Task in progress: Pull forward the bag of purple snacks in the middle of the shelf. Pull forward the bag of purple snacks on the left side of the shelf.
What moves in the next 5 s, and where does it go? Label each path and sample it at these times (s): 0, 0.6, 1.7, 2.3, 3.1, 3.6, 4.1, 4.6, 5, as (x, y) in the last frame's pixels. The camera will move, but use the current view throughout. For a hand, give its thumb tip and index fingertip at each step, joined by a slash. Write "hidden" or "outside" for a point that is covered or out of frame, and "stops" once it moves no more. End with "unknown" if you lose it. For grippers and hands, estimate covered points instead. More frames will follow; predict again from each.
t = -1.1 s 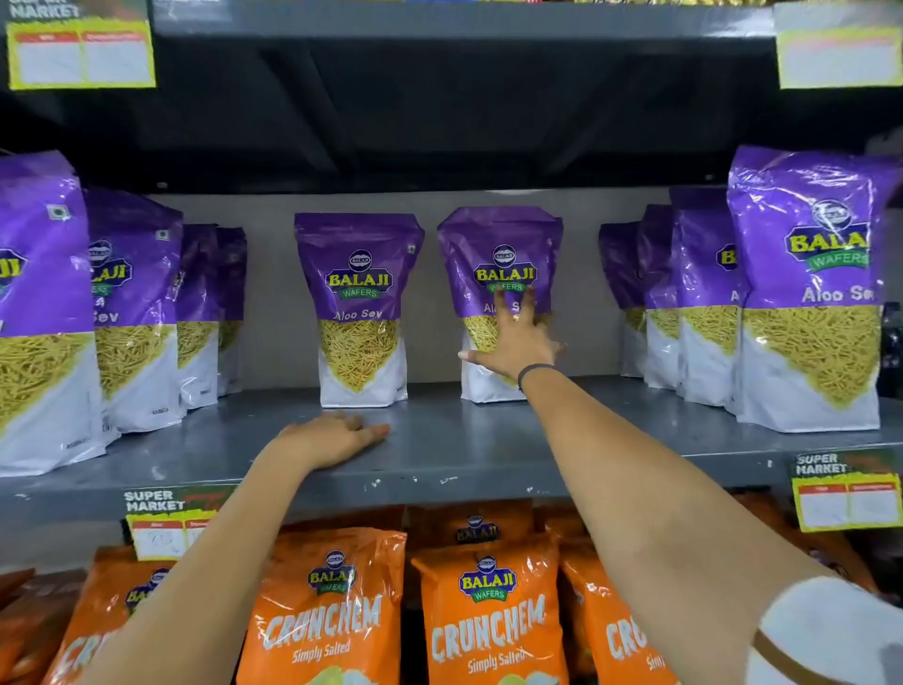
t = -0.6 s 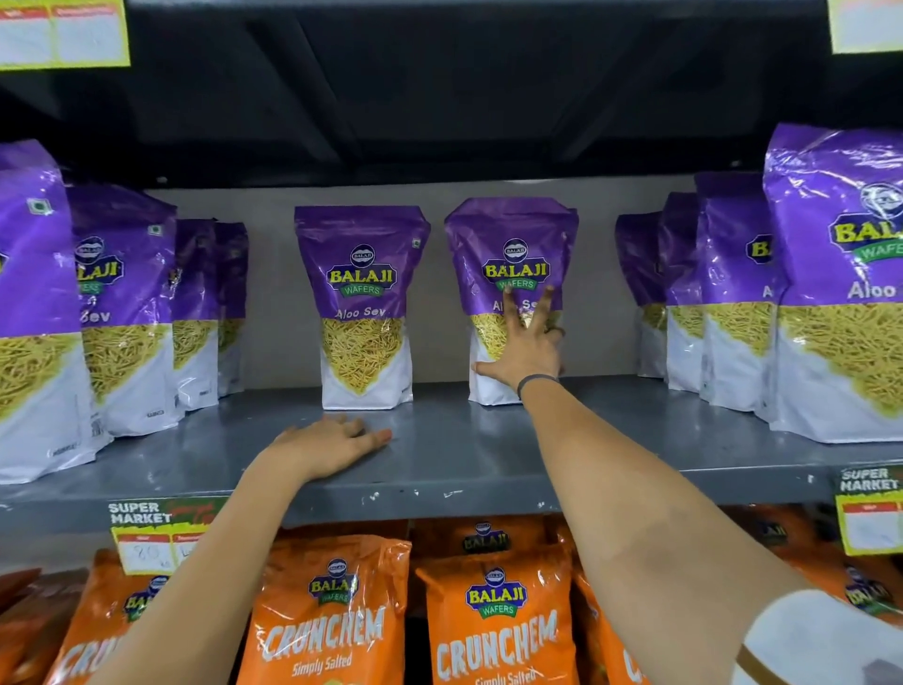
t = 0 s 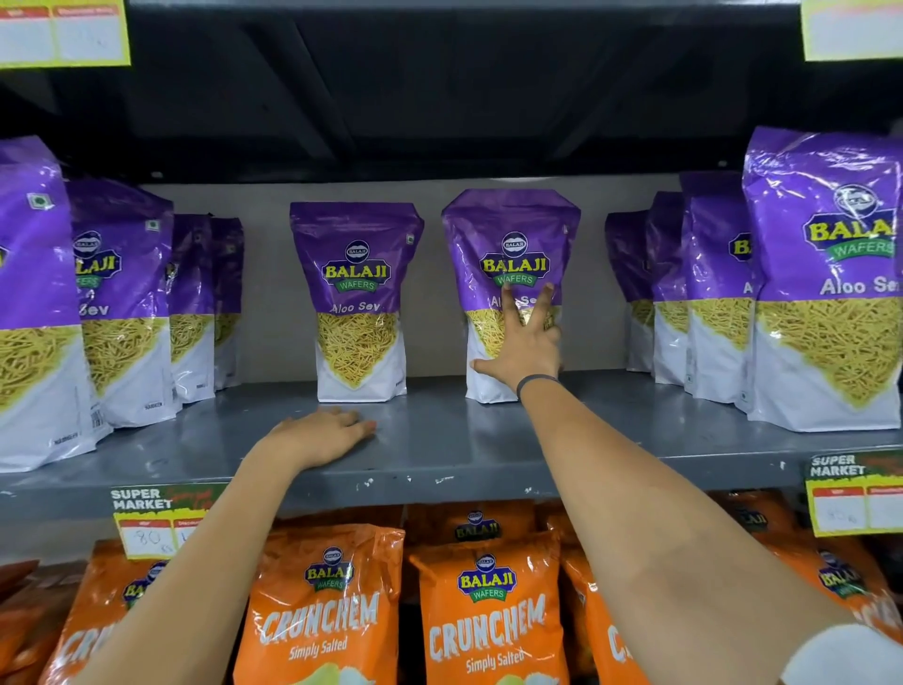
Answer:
purple Balaji Aloo Sev bag: (511, 295) (526, 294) (538, 292) (550, 292) (553, 291) stops
left hand: (373, 420)/(363, 413) (357, 421)/(354, 421) (359, 419)/(355, 428) (359, 418)/(357, 432) (363, 418)/(358, 433) (358, 418)/(354, 421) (263, 405)/(263, 397) (259, 422)/(269, 416) (262, 421)/(274, 414)
right hand: (471, 365)/(507, 285) (477, 372)/(521, 284) (493, 392)/(559, 308) (501, 396)/(573, 310) (504, 397)/(576, 311) (492, 379)/(571, 312) (370, 340)/(394, 287) (292, 333)/(351, 271) (317, 354)/(351, 282)

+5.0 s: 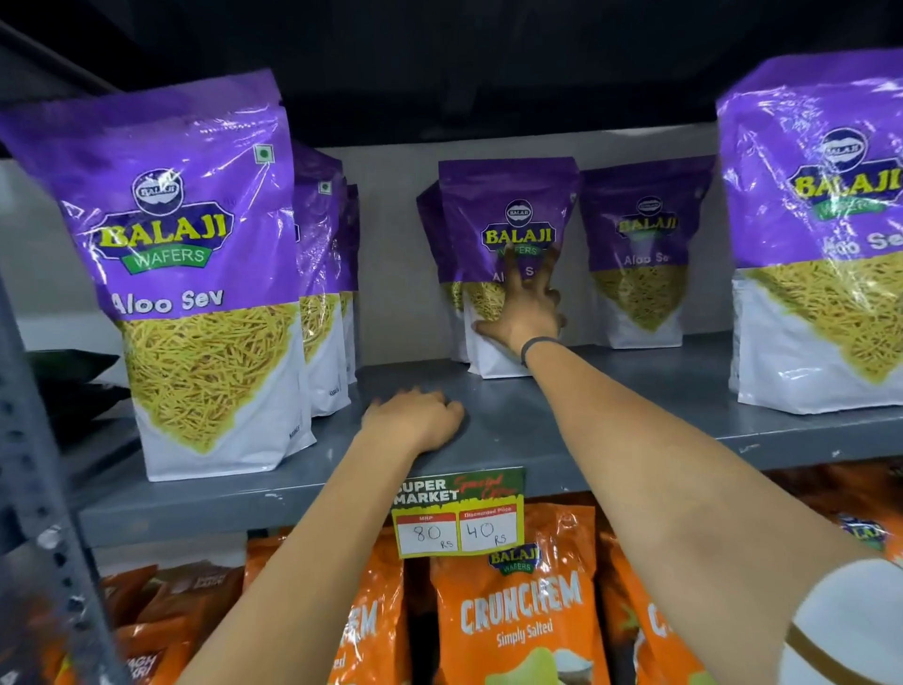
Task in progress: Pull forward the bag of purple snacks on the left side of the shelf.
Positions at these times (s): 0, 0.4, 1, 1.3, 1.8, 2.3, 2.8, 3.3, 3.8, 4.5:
purple Balaji Aloo Sev bag: (511, 268) (511, 266) (525, 264) (533, 260) (553, 257) (571, 253) (578, 257) (578, 256) (575, 258) (565, 258)
right hand: (475, 328)/(510, 246) (477, 329)/(511, 248) (481, 334)/(523, 242) (485, 336)/(531, 239) (500, 344)/(552, 232) (510, 357)/(569, 225) (517, 363)/(578, 216) (516, 358)/(590, 239) (550, 386)/(637, 288) (540, 375)/(621, 290)

